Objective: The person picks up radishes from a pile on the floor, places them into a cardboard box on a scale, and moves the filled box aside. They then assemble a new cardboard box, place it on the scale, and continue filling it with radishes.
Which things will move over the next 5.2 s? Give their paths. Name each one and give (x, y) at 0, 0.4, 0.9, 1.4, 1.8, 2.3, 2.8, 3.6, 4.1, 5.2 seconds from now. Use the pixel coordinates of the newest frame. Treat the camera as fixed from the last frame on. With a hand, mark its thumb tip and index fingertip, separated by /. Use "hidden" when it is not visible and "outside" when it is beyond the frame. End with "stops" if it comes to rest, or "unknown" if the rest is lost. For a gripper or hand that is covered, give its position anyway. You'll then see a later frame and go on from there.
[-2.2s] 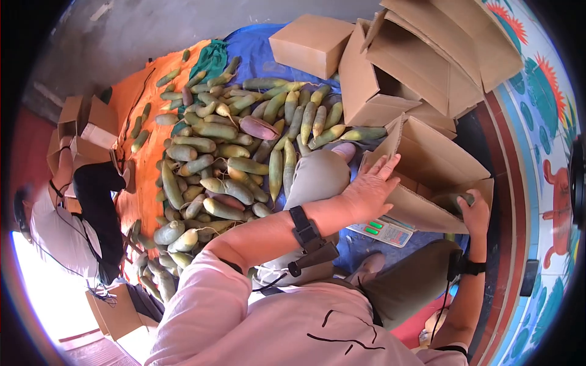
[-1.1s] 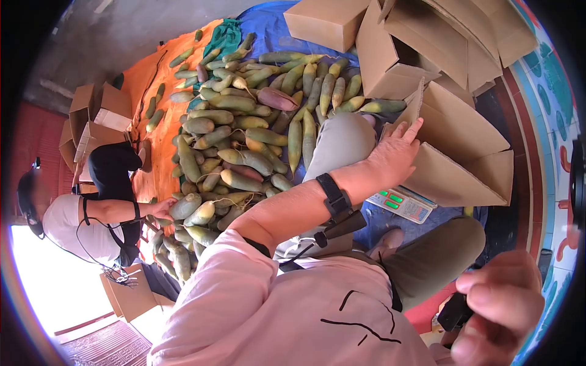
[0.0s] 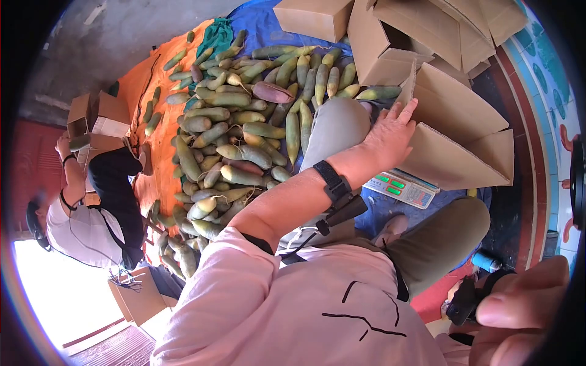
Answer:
left hand: (407, 148)/(410, 124) (407, 148)/(409, 124) (407, 148)/(411, 124) (407, 149)/(409, 126) (407, 149)/(409, 126) (405, 139)/(409, 113) (247, 125)/(240, 115) (232, 162)/(226, 146) (265, 172)/(255, 177) (426, 153)/(434, 121)
right hand: (483, 288)/(493, 312) (498, 355)/(497, 355) (480, 357)/(475, 361) outside/(495, 355) (449, 345)/(455, 347) (495, 208)/(494, 198) (481, 205)/(484, 203) (479, 203)/(481, 202) (480, 207)/(482, 204) (489, 200)/(512, 181)

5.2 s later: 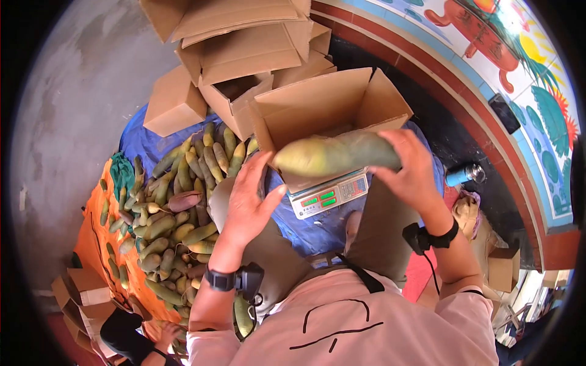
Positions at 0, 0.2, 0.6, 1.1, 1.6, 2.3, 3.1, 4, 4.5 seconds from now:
green radish with pale tip: (337, 155) (359, 111) (352, 126) hidden hidden hidden hidden hidden hidden
green radish with yellow end: hidden hidden hidden hidden hidden hidden (194, 231) (330, 215) (369, 115)
left hand: (282, 191)/(271, 158) (293, 183)/(281, 149) (297, 186)/(283, 155) (283, 186)/(272, 161) (192, 265)/(185, 262) (222, 292)/(205, 282) (194, 246)/(206, 249) (313, 238)/(306, 215) (298, 188)/(280, 159)
right hand: (378, 168)/(384, 133) (388, 125)/(394, 100) (361, 120)/(361, 109) (381, 126)/(379, 121) (396, 157)/(394, 150) (389, 157)/(387, 152) (394, 160)/(392, 156) (362, 187)/(353, 183) (390, 112)/(394, 101)

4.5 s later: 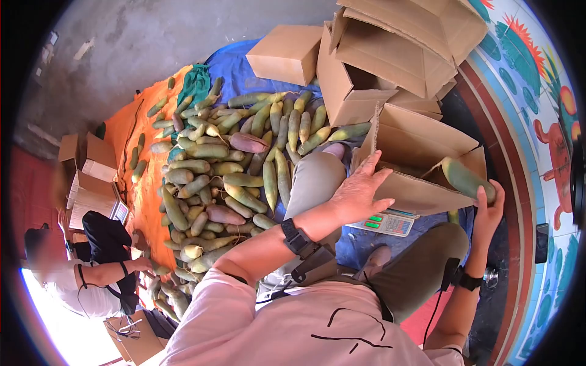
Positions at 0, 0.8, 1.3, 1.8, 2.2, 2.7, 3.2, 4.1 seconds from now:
long light green radish: hidden hidden hidden (259, 250) (265, 239) (264, 221) (252, 150) (397, 226)
left hand: (389, 202)/(388, 169) (383, 203)/(386, 175) (248, 189)/(249, 185) (273, 262)/(279, 249) (281, 257)/(285, 254) (268, 230)/(265, 219) (229, 154)/(229, 144) (383, 222)/(383, 193)
right hand: (484, 189)/(489, 182) (457, 204)/(460, 196) (468, 227)/(471, 220) (466, 227)/(468, 222) (466, 226)/(467, 222) (467, 228)/(468, 223) (466, 227)/(468, 219) (425, 259)/(420, 237)

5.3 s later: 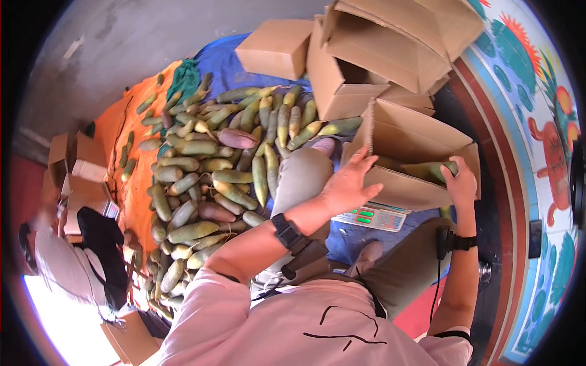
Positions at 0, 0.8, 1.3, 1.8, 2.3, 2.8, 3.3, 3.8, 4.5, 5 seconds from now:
green radish with dark spot and long root: (255, 220) (255, 220) (255, 220) (255, 220) (260, 220) (264, 224) (265, 228) (260, 210) (357, 250) (386, 241)
left hand: (379, 187)/(373, 156) (373, 187)/(372, 155) (245, 180)/(246, 177) (261, 234)/(257, 229) (262, 228)/(262, 220) (258, 222)/(257, 217) (258, 242)/(252, 227) (256, 218)/(247, 219) (332, 261)/(334, 237) (356, 250)/(364, 224)
right hand: (445, 168)/(453, 161) (459, 210)/(463, 202) (455, 223)/(458, 217) (455, 224)/(458, 218) (456, 223)/(458, 219) (454, 222)/(456, 218) (456, 223)/(457, 220) (457, 224)/(458, 222) (418, 242)/(414, 224) (466, 231)/(446, 242)

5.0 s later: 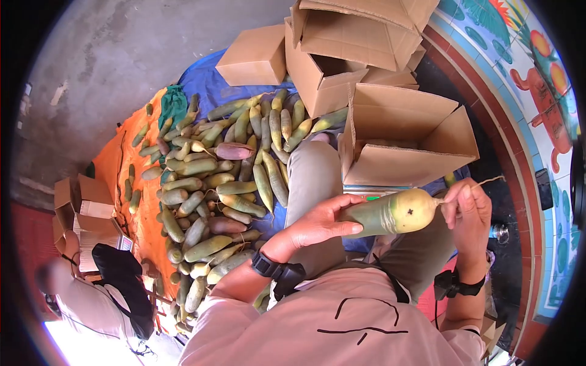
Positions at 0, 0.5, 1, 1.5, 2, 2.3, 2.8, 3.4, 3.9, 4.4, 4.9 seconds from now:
green radish with dark spot and long root: (389, 213) (462, 136) (418, 125) (396, 139) stops
thick yellow-green radish: (208, 248) (208, 248) (208, 248) (208, 248) (208, 248) (208, 248) (208, 248) (215, 249) (230, 239) (300, 169) (388, 206)
left hand: (362, 228)/(366, 203) (362, 217)/(373, 203) (363, 214)/(375, 207) (362, 213)/(373, 208) (307, 213)/(323, 199) (229, 211)/(228, 205) (201, 261)/(190, 251) (209, 264)/(191, 253) (230, 252)/(222, 253) (277, 207)/(277, 193) (369, 218)/(367, 195)
right hand: (465, 185)/(448, 201) (520, 106)/(504, 103) (444, 100)/(436, 104) (462, 129)/(456, 133) (463, 183)/(459, 194) (460, 184)/(459, 194) (456, 184)/(456, 190) (454, 185)/(455, 190) (453, 185)/(454, 188) (440, 192)/(446, 181) (416, 223)/(432, 186)

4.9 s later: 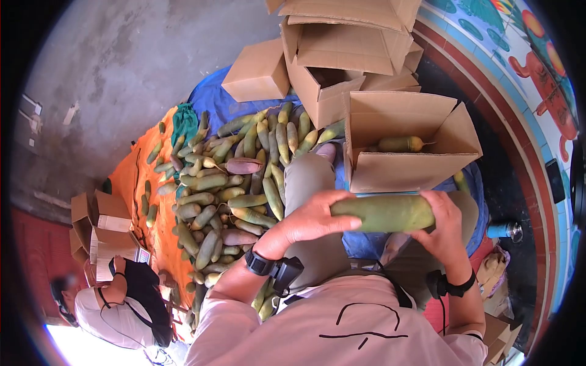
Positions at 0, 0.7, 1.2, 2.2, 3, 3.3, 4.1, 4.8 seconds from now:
thick yellow-green radish: (383, 213) (413, 134) (377, 151) stops
slender dark green radish: hidden hidden hidden (223, 221) (223, 221) (223, 221) (259, 241) (250, 181)
left hand: (358, 227)/(358, 204) (334, 192)/(342, 182) (310, 195)/(317, 189) (246, 245)/(241, 243) (252, 232)/(244, 226) (213, 217)/(201, 207) (253, 245)/(244, 242) (232, 203)/(238, 207)
right hand: (411, 230)/(424, 191) (433, 140)/(440, 122) (469, 158)/(467, 155) (466, 180)/(464, 180) (464, 182)/(462, 182) (462, 180)/(462, 181) (459, 180)/(459, 182) (465, 185)/(466, 188)

